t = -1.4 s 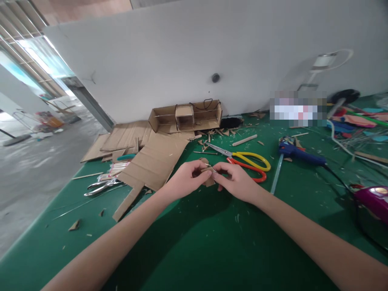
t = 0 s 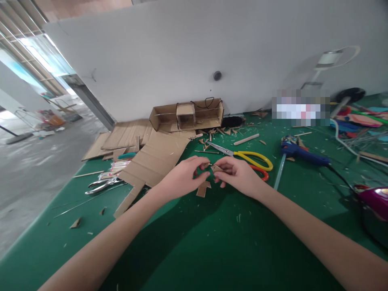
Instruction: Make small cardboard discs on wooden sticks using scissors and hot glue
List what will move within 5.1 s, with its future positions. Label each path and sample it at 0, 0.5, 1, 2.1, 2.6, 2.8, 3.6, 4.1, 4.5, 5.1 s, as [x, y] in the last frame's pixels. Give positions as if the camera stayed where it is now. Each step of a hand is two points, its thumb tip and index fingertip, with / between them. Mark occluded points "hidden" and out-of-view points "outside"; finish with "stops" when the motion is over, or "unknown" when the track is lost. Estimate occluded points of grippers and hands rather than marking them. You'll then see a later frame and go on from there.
scissors with yellow and orange handles: [239, 157] [239, 157] [239, 157] [236, 156] [236, 152] [242, 145] [231, 171] stops
small notched cardboard piece: [203, 188] [203, 188] [203, 188] [209, 168] [203, 153] [194, 143] [200, 137] stops
left hand: [208, 173]/[212, 166] [200, 168]/[206, 159] [200, 166]/[209, 159] [205, 167]/[206, 160] [202, 155]/[197, 150] [195, 145]/[188, 141] [198, 141]/[193, 142] [198, 142]/[193, 144] [199, 143]/[195, 145] [200, 144]/[197, 147]
right hand: [214, 175]/[214, 170] [216, 165]/[215, 161] [213, 167]/[211, 164] [246, 163]/[244, 160] [241, 160]/[247, 155] [231, 149]/[238, 157] [225, 185]/[229, 175] stops

